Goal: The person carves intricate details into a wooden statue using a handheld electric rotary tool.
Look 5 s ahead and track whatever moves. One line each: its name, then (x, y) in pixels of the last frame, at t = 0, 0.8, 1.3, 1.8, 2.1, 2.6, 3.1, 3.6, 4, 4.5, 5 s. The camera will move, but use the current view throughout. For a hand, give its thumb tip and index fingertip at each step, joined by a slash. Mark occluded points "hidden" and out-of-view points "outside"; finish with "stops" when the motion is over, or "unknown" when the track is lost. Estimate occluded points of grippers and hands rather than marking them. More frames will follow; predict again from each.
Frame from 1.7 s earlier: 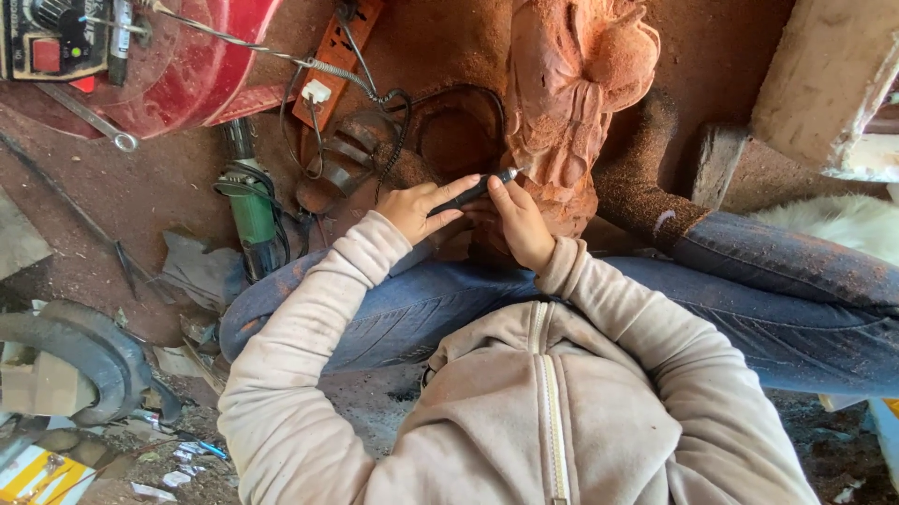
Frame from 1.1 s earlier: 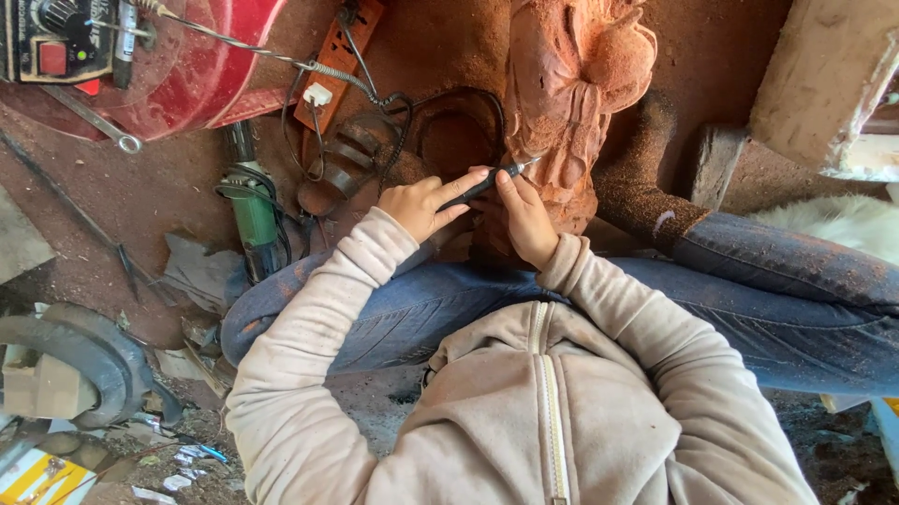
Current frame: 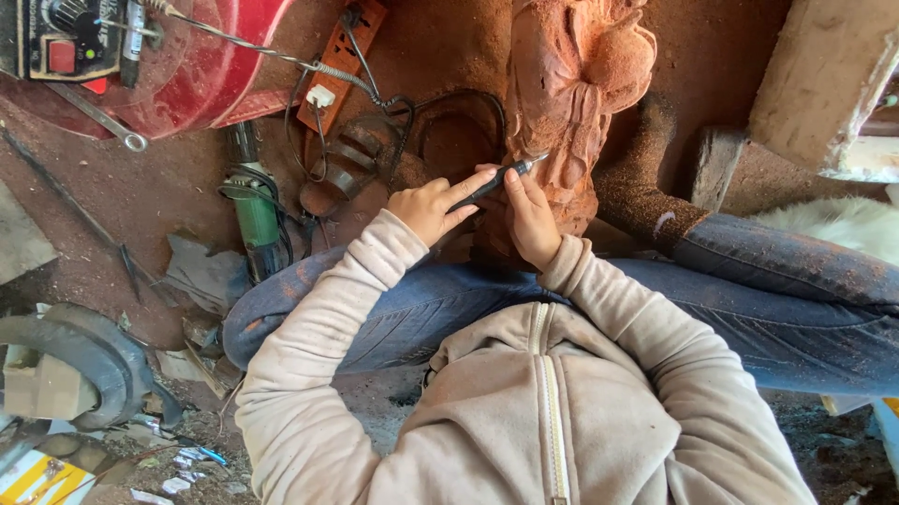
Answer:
black handheld rotary carving tool: (480, 189) (475, 194) (470, 188) (465, 186) (467, 188) (493, 229) (534, 234) (532, 237) (519, 229) (533, 231) (548, 228)
left hand: (474, 210)/(490, 172) (464, 217)/(480, 176) (465, 204)/(484, 164) (458, 206)/(479, 164) (460, 206)/(483, 165) (491, 262)/(483, 211) (551, 260)/(528, 212) (550, 260)/(529, 211) (525, 263)/(514, 212) (533, 263)/(525, 214) (559, 270)/(549, 237)
right hand: (510, 173)/(487, 167) (497, 167)/(477, 181) (504, 162)/(480, 171) (498, 161)/(471, 168) (500, 161)/(471, 158) (498, 200)/(497, 220) (515, 190)/(545, 221) (514, 192)/(541, 221) (525, 201)/(536, 229) (538, 203)/(543, 225) (540, 194)/(561, 209)

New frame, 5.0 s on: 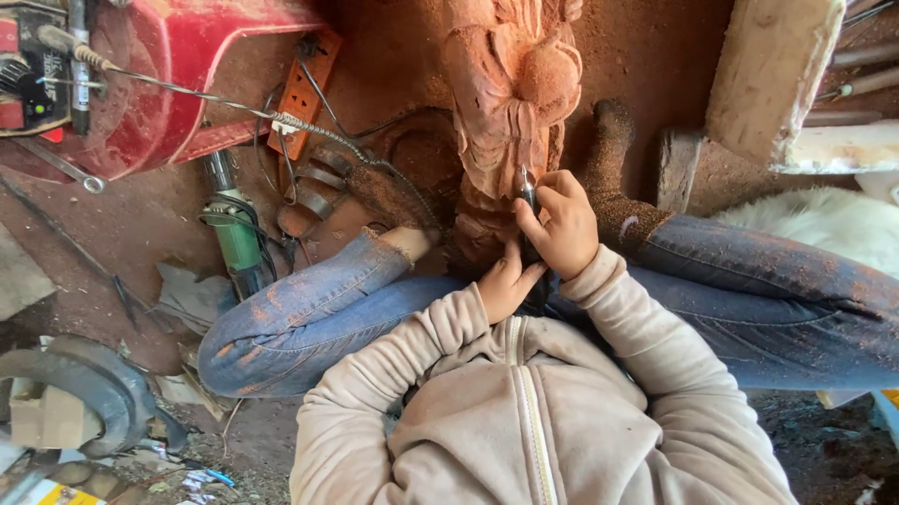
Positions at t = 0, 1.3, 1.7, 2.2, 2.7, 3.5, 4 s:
black handheld rotary carving tool: (528, 233) (541, 232) (542, 232) (539, 227) (540, 221) stops
left hand: (543, 273)/(532, 240) (551, 262)/(535, 234) (557, 258)/(535, 230) (560, 250)/(539, 224) (555, 242)/(535, 218) (580, 235)/(562, 207) (576, 234)/(558, 211)
right hand: (514, 203)/(537, 214) (523, 202)/(538, 209) (526, 201)/(540, 208) (520, 191)/(537, 198) (526, 182)/(543, 196) (534, 186)/(551, 199) (526, 187)/(544, 200)

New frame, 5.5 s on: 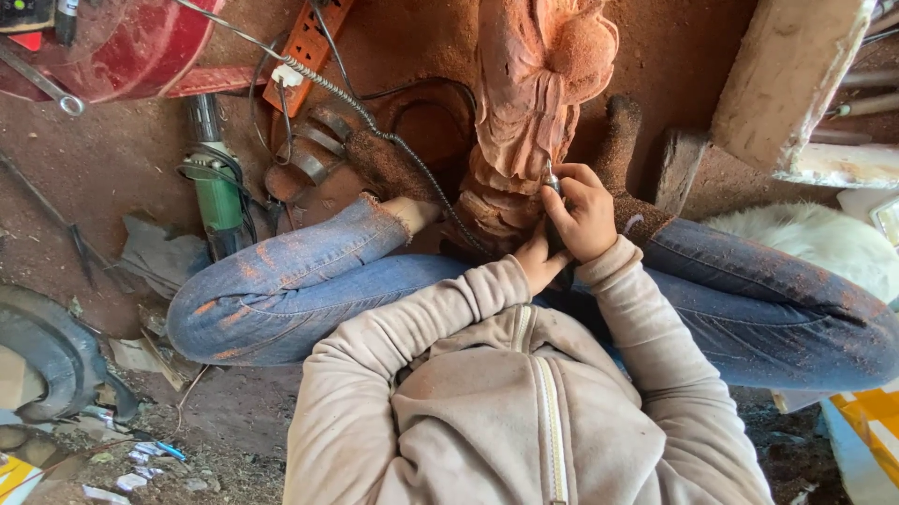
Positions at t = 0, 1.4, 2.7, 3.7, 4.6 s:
black handheld rotary carving tool: (555, 227) (556, 232) (557, 235) (560, 233) (529, 228)
left hand: (581, 248)/(554, 213) (579, 246)/(558, 230) (582, 253)/(560, 234) (592, 243)/(568, 237) (532, 257)/(525, 223)
right hand: (542, 191)/(556, 207) (538, 201)/(555, 209) (536, 205)/(554, 212) (538, 197)/(553, 208) (533, 184)/(537, 210)

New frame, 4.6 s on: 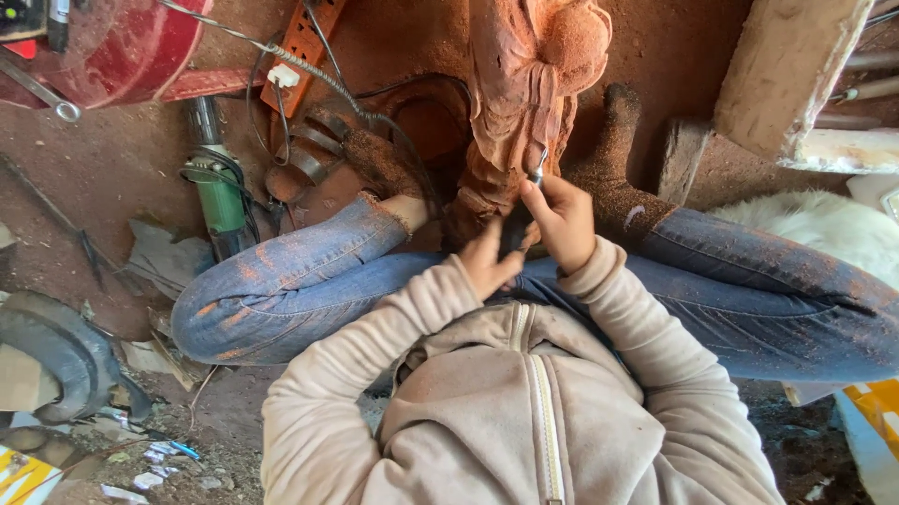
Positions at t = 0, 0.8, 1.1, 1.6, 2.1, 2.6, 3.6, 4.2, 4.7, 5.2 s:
black handheld rotary carving tool: (517, 224) (500, 227) (497, 228) (495, 227) (493, 226) (496, 222) (445, 173) (451, 191) (497, 229) (507, 220)
left hand: (521, 254)/(514, 220) (511, 245)/(511, 234) (501, 248)/(499, 236) (498, 245)/(493, 237) (496, 249)/(492, 233) (501, 241)/(501, 231) (434, 195)/(428, 163) (441, 209)/(430, 183) (499, 262)/(489, 220) (508, 248)/(498, 214)
right hand: (519, 181)/(523, 206) (492, 191)/(516, 216) (497, 192)/(511, 219) (499, 193)/(515, 221) (495, 195)/(511, 218) (494, 187)/(517, 216) (478, 164)/(461, 180) (485, 177)/(472, 196) (511, 191)/(505, 213) (508, 177)/(509, 200)

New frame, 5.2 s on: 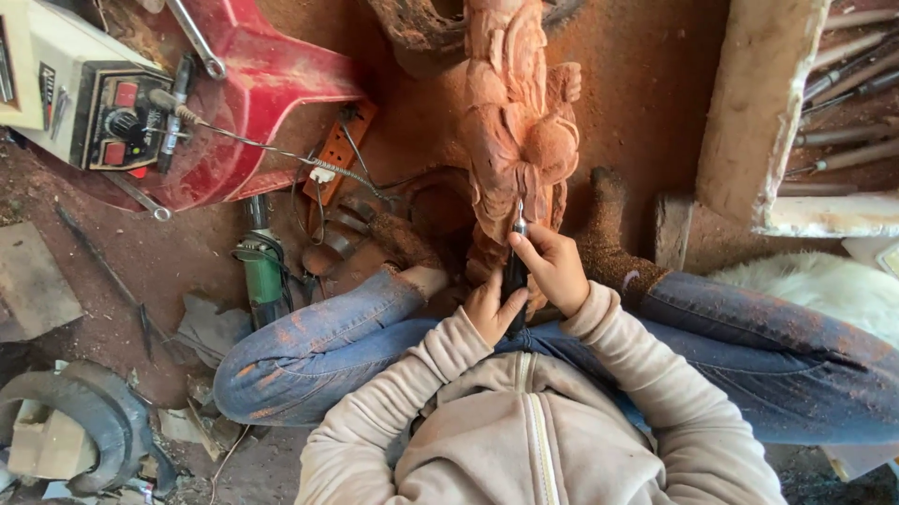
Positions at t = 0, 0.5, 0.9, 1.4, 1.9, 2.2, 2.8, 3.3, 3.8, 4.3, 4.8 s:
black handheld rotary carving tool: (515, 272) (504, 248) (507, 235) (487, 235) (443, 244) (434, 228) (432, 213) (431, 196) (430, 197) (428, 201) (419, 206)
left hand: (519, 296)/(510, 266) (507, 264)/(508, 252) (508, 255)/(509, 244) (477, 247)/(484, 232) (473, 254)/(471, 233) (458, 233)/(457, 221) (455, 218)/(458, 207) (462, 196)/(469, 193) (459, 198)/(469, 195) (455, 202)/(463, 198) (447, 208)/(455, 203)
right hand: (511, 235)/(515, 255) (507, 198)/(510, 226) (509, 185)/(517, 220) (499, 176)/(503, 210) (480, 190)/(458, 201) (476, 183)/(455, 193) (485, 178)/(462, 190) (494, 170)/(465, 176) (493, 169)/(465, 176) (489, 171)/(460, 179) (479, 176)/(451, 186)

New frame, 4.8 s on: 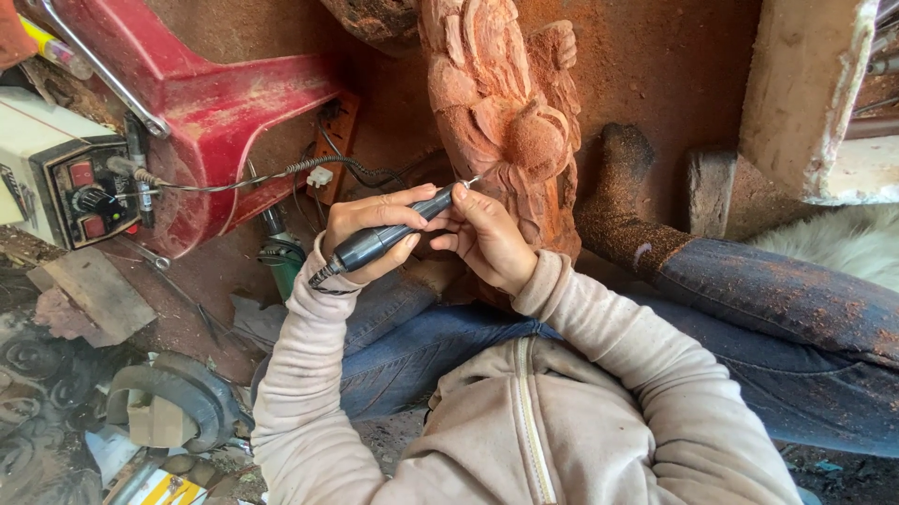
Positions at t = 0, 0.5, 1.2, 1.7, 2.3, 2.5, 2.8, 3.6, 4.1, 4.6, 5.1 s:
black handheld rotary carving tool: (393, 230) (401, 214) (391, 227) (443, 263) (497, 268) (498, 266) (493, 272) (479, 291) (473, 269) (463, 272) (458, 258)
left hand: (413, 235)/(420, 230) (425, 217)/(433, 212) (411, 230)/(418, 224) (466, 268)/(466, 257) (518, 257)/(523, 252) (519, 255)/(523, 248) (513, 257)/(517, 251) (485, 303)/(488, 274) (468, 282)/(472, 249) (464, 289)/(462, 250) (456, 274)/(462, 238)
right hand: (461, 186)/(435, 199) (476, 173)/(452, 187) (459, 178)/(435, 191) (481, 199)/(462, 211) (505, 184)/(488, 210) (507, 183)/(491, 209) (504, 188)/(487, 211) (502, 232)/(499, 252) (497, 232)/(493, 249) (483, 232)/(486, 252) (481, 229)/(479, 246)

